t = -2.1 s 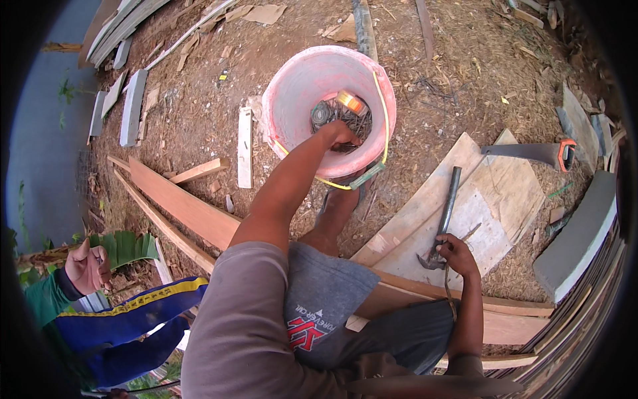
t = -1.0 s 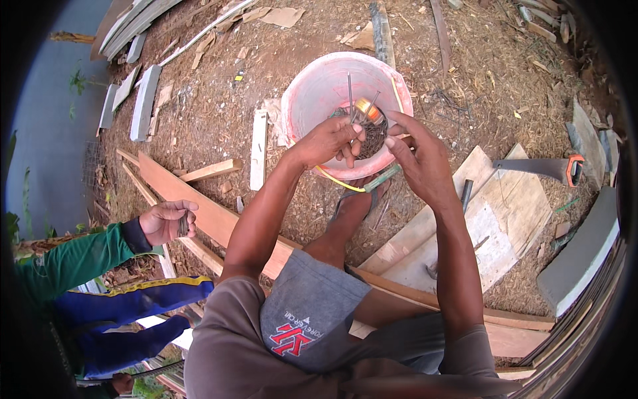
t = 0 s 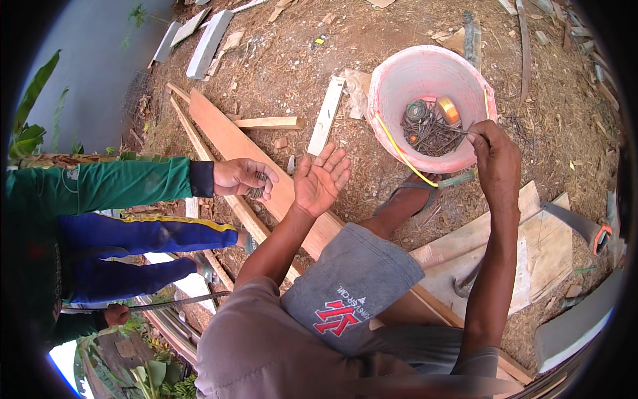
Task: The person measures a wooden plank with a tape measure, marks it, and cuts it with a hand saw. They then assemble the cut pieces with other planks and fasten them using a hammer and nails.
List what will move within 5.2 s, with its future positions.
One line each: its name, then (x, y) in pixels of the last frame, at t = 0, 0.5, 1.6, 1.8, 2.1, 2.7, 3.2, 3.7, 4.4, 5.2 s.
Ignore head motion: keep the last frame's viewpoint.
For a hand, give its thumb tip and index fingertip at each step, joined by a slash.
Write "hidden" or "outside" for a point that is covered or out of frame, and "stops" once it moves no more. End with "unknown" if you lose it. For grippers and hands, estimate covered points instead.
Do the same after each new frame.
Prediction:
claw hammer with metal handle: (472, 274) (472, 274) (472, 274) (472, 274) (472, 274) (497, 272) (467, 384) (454, 382) (443, 393) outside
long steel nail: (459, 131) (450, 135) (458, 138) (458, 139) (451, 171) hidden hidden hidden hidden hidden
bunch of nails: (257, 186) (257, 186) (356, 175) (407, 164) (474, 178) (441, 190) (345, 227) (347, 331) outside hidden
long reddish plywood plank: (321, 231) (321, 231) (321, 231) (321, 231) (321, 231) (321, 231) (321, 231) (321, 231) (321, 231) (447, 335)
left hand: (304, 152)/(332, 143) (281, 215)/(301, 209) (340, 144)/(358, 169) (404, 131)/(417, 151) (460, 174)/(462, 170) (424, 141)/(428, 159) (349, 143)/(371, 164) (393, 295)/(415, 274) unknown
right hand: (473, 136)/(476, 132) (462, 136)/(462, 129) (467, 137)/(465, 138) (473, 148)/(466, 148) (463, 174)/(453, 176) (496, 261)/(497, 262) (441, 377)/(447, 379) (435, 373)/(445, 381) (428, 385)/(438, 386) (482, 380)/(473, 377)

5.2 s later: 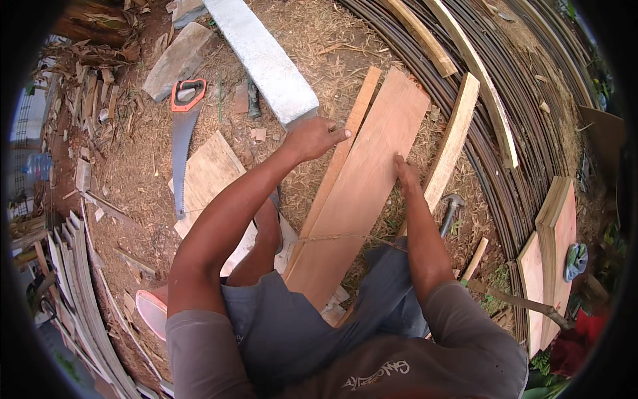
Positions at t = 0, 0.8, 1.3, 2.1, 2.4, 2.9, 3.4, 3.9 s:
long reddish plywood plank: (329, 249) (338, 243) (338, 242) (351, 248) (352, 250) (334, 261) (341, 242) (280, 331)
long narrow wooden batten: (314, 211) (354, 140) (357, 139) (367, 148) (371, 139) (364, 131) (272, 298) outside
left hand: (348, 138)/(329, 137) (344, 158)/(338, 144) (347, 153)/(341, 143) (352, 158)/(347, 145) (353, 155)/(348, 138) (352, 151)/(349, 142) (350, 144)/(348, 142) (270, 188)/(267, 181)
right hand: (396, 152)/(403, 158) (380, 172)/(388, 187) (383, 165)/(391, 180) (389, 179)/(397, 194) (393, 179)/(399, 192) (391, 169)/(396, 183) (437, 237)/(448, 235) (342, 130)/(347, 130)

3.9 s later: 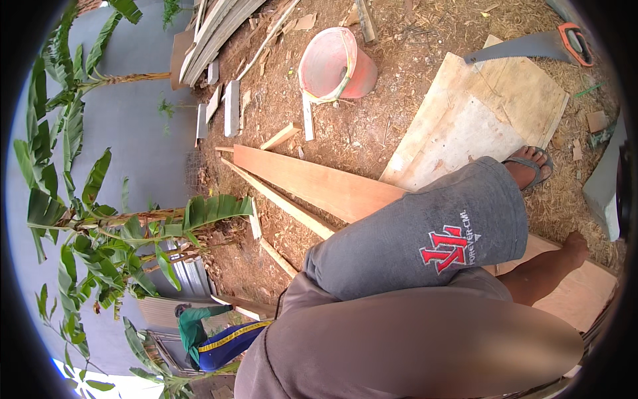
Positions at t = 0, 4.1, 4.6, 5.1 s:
long reddish plywood plank: (371, 199) (396, 222) stops
left hand: (536, 175)/(540, 168) (333, 220)/(332, 233) (330, 222)/(330, 234) (348, 203)/(347, 212)

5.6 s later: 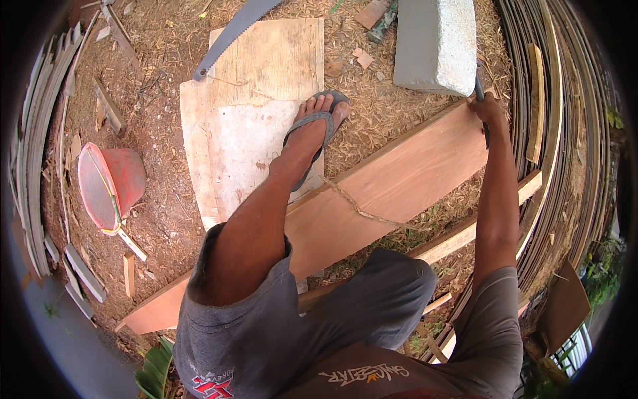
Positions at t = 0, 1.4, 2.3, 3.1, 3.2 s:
claw hammer with metal handle: (480, 98) (466, 92) (450, 85) (508, 117) (504, 117)
long reddish plywood plank: (334, 221) (385, 187) (424, 175) (442, 165) (440, 165)
left hand: (344, 112)/(325, 99) (369, 179)/(363, 168) (317, 208)/(312, 204) (445, 125)/(435, 114) (444, 125)/(434, 115)
right hand: (467, 99)/(483, 97) (460, 115)/(475, 112) (453, 112)/(459, 109) (511, 137)/(511, 130) (509, 135)/(509, 128)

